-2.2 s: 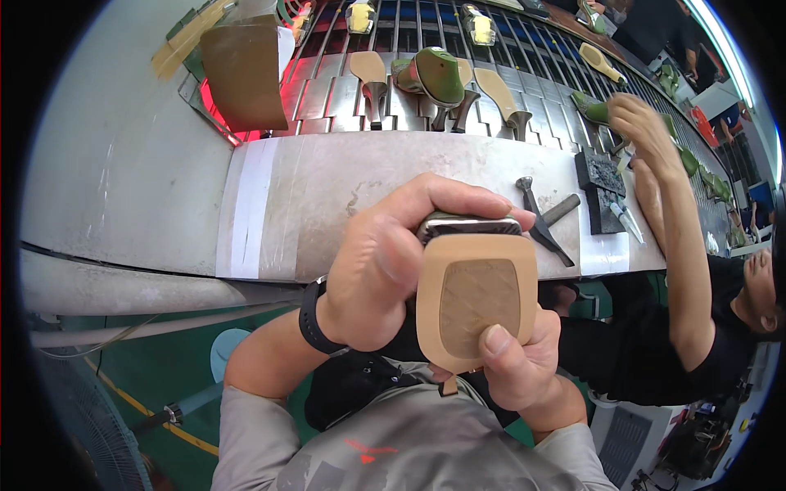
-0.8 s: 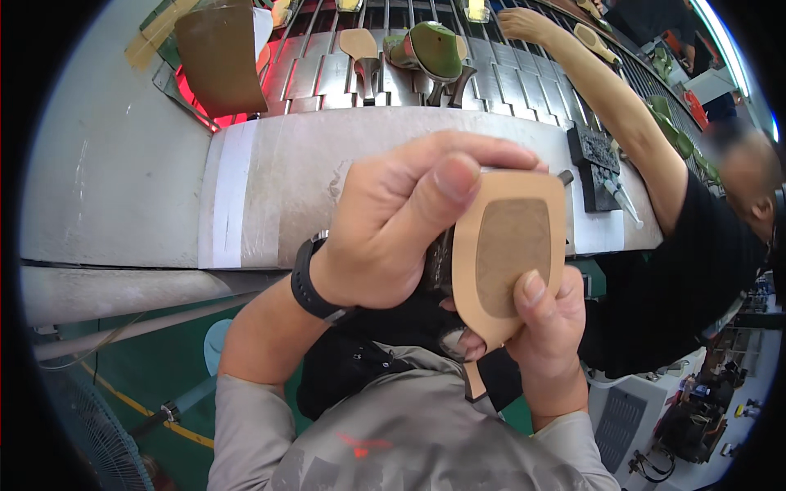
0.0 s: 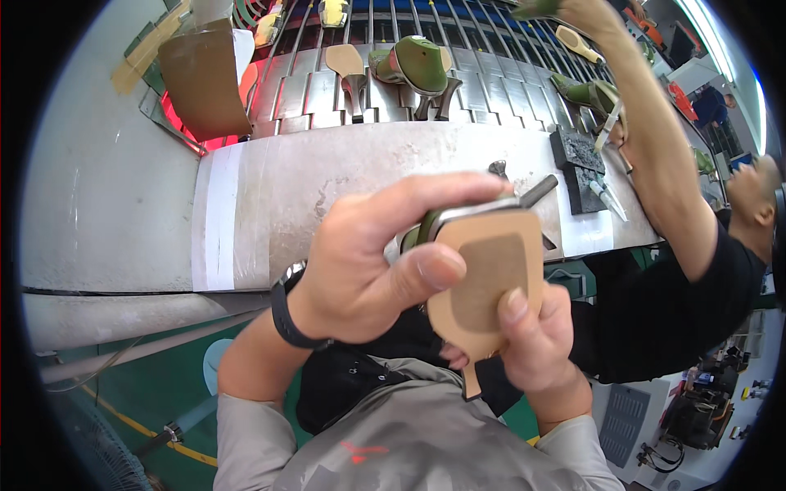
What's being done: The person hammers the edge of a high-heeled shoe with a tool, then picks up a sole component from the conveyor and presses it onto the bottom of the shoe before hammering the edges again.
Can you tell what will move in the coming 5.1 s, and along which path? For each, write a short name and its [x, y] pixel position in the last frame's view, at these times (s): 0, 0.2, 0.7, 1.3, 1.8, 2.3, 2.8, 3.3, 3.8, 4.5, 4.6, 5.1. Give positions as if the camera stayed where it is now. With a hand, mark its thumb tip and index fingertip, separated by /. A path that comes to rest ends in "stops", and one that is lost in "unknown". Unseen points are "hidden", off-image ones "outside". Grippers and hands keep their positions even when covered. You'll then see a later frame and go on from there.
silver high-heeled shoe with tan sole on green last: [481, 277] [442, 315] [388, 314] [357, 278] [357, 271] [411, 264] [439, 261] [419, 245] [416, 243] [427, 225] stops
left hand: [453, 262]/[479, 176] [405, 269]/[445, 239] [391, 275]/[352, 259] [299, 194]/[285, 185] [292, 188]/[279, 177] [451, 224]/[423, 160] [341, 159]/[396, 177] [350, 149]/[428, 182] [352, 172]/[432, 189] [441, 130]/[449, 135] [436, 123]/[451, 141] [420, 109]/[455, 136]
right hand: [507, 285]/[456, 319] [440, 348]/[416, 363] [362, 382]/[372, 371] [386, 331]/[397, 322] [375, 309]/[404, 317] [417, 286]/[460, 186] [505, 311]/[490, 282] [442, 266]/[444, 229] [439, 261]/[446, 235] [440, 191]/[450, 158] [434, 186]/[442, 177] [413, 189]/[433, 188]

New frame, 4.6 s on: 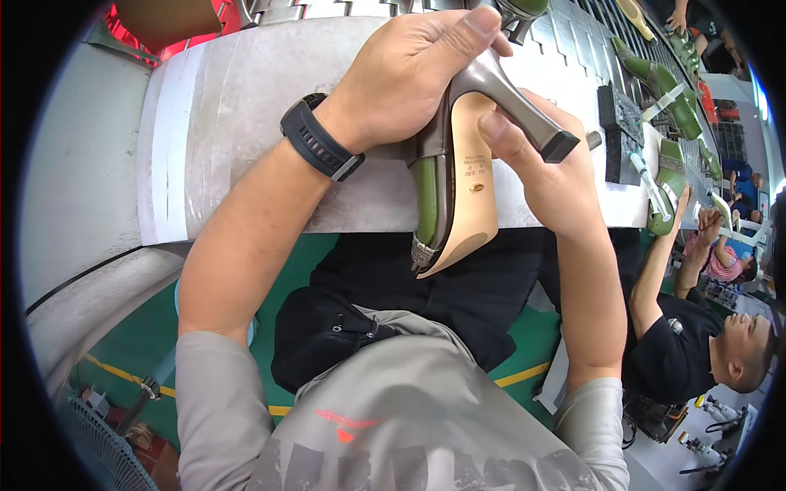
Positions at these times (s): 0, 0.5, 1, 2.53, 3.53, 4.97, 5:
silver high-heeled shoe with tan sole on green last: [457, 166] [455, 167] [466, 171] [480, 157] [443, 148] [457, 137] [455, 136]
left hand: [500, 30]/[502, 60] [487, 3]/[512, 55] [499, 16]/[509, 43] [497, 64]/[478, 32] [427, 171]/[430, 130] [439, 165]/[428, 151] [439, 165]/[429, 151]
right hand: [478, 114]/[481, 104] [445, 112]/[467, 115] [477, 148]/[509, 158] [477, 123]/[479, 93] [455, 179]/[482, 161] [466, 165]/[487, 140] [465, 165]/[485, 136]

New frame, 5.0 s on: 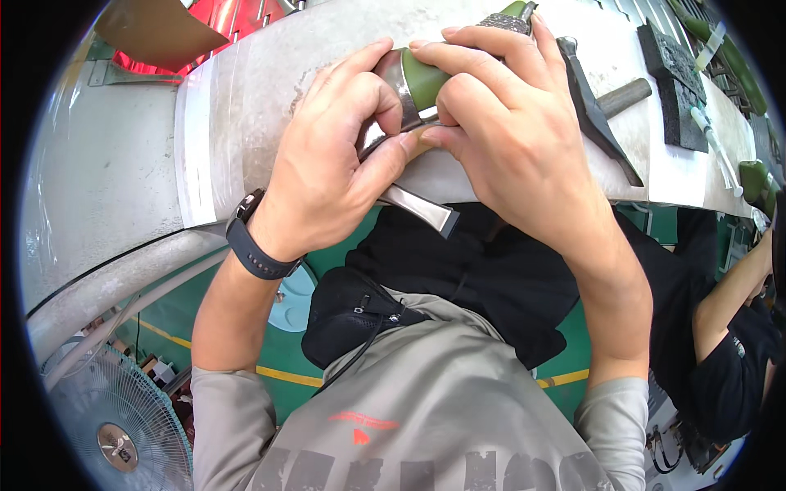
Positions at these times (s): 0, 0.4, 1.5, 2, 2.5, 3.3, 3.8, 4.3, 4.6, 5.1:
silver high-heeled shoe with tan sole on green last: [415, 98] [413, 97] [449, 101] [462, 92] [475, 90] [473, 89] [469, 91] [462, 97] [426, 105] [436, 112]
dark metal cobbler's hammer: [592, 115] [592, 115] [592, 115] [574, 136] [642, 72] [640, 32] [632, 7] [573, 186] [555, 201] [454, 236]
left hand: [407, 136]/[383, 122] [409, 132]/[391, 87] [464, 131]/[458, 29] [489, 122]/[485, 0] [479, 136]/[507, 4] [469, 147]/[492, 8] [473, 139]/outside [468, 131]/outside [463, 112]/[481, 14] [476, 86]/[466, 52]
right hand: [444, 131]/[448, 90] [436, 123]/[438, 59] [615, 92]/[625, 63] [597, 138]/[569, 91] [600, 46]/[579, 32] [585, 18]/[570, 5] outside [511, 152]/[528, 101] [507, 164]/[531, 113] [415, 213]/[421, 159]

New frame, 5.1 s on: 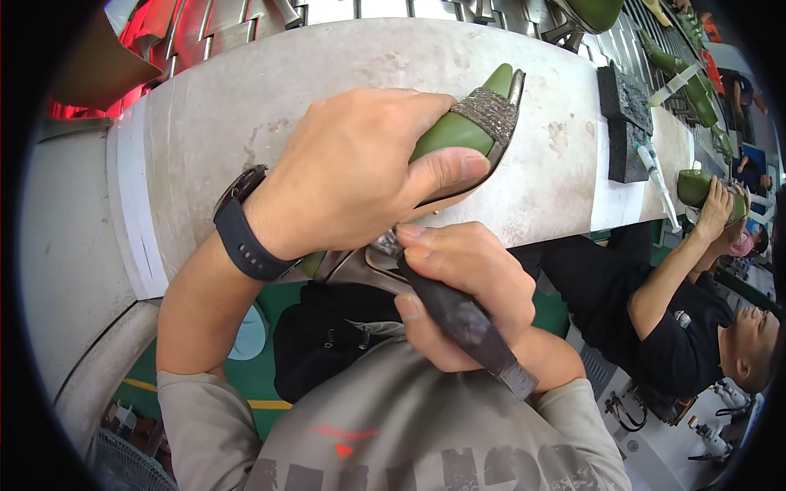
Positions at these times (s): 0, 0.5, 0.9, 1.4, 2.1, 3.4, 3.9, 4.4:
silver high-heeled shoe with tan sole on green last: [418, 178] [408, 190] [408, 190] [408, 179] [536, 177] [472, 266] [463, 264] [330, 267]
dark metal cobbler's hammer: [457, 314] [550, 277] [464, 307] [601, 238] [593, 163] [682, 459] [595, 464] [543, 403]
left hand: [462, 158]/[448, 112] [467, 120]/[440, 132] [459, 129]/[447, 122] [485, 164]/[460, 86] [558, 229]/[621, 74] [544, 249]/[711, 92] [560, 280]/[674, 165] [440, 321]/[439, 305]
right hand: [405, 282]/[421, 244] [501, 226]/[533, 194] [425, 259]/[444, 233] [572, 207]/[584, 166] [575, 137]/[567, 120] outside/[716, 430] outside/[613, 432] [483, 394]/[502, 370]

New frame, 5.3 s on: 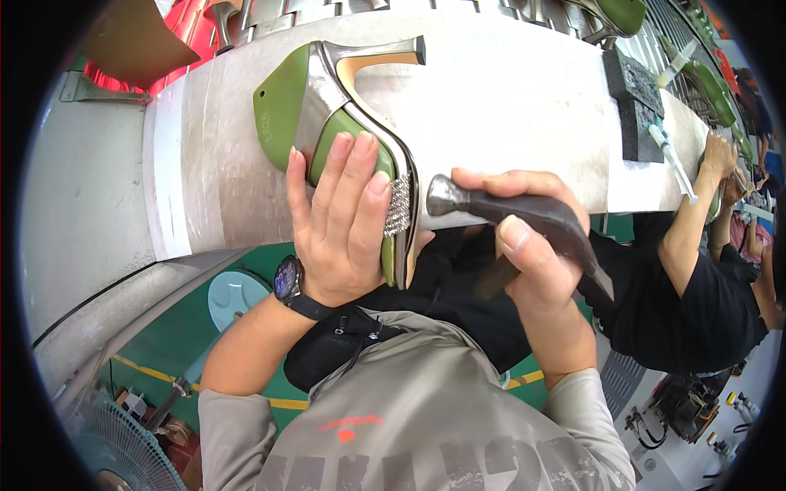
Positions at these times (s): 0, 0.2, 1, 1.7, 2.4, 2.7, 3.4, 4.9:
silver high-heeled shoe with tan sole on green last: [350, 141] [349, 140] [347, 139] [353, 144] [350, 128] [360, 126] [332, 131] [354, 147]
dark metal cobbler's hammer: [534, 216] [509, 263] [512, 190] [523, 179] [533, 233] [481, 367] [546, 192] [526, 264]
left hand: [427, 222]/[383, 165] [410, 217]/[383, 174] [401, 216]/[394, 187] [412, 223]/[409, 191] [405, 200]/[406, 171] [435, 218]/[404, 160] [415, 218]/[376, 151] [400, 218]/[400, 191]
right hand: [506, 224]/[492, 176] [484, 272]/[471, 235] [500, 209]/[487, 168] [489, 211]/[484, 161] [471, 254]/[469, 197] [430, 353]/[420, 324] [509, 189]/[493, 145] [471, 272]/[466, 222]

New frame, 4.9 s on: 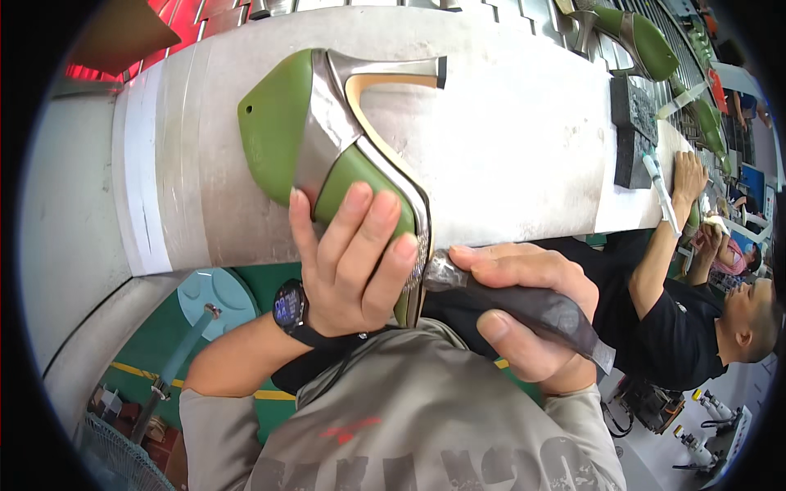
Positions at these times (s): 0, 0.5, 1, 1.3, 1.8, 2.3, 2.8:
silver high-heeled shoe with tan sole on green last: [356, 166] [366, 187] [366, 170] [350, 171] [353, 173] [360, 172] [394, 170]
dark metal cobbler's hammer: [531, 307] [544, 139] [534, 75] [494, 84] [484, 60] [500, 85] [540, 138]
left hand: [401, 243]/[408, 224] [417, 262]/[423, 253] [342, 244]/[327, 116] [367, 261]/[326, 49] [369, 252]/[324, 45] [369, 243]/[327, 41] [361, 240]/[465, 187]
right hand: [477, 310]/[478, 265] [507, 178]/[475, 157] [622, 15]/[539, 18] [529, 10]/[485, 34] outside/[458, 13] [507, 9]/[495, 51] [544, 210]/[560, 171]

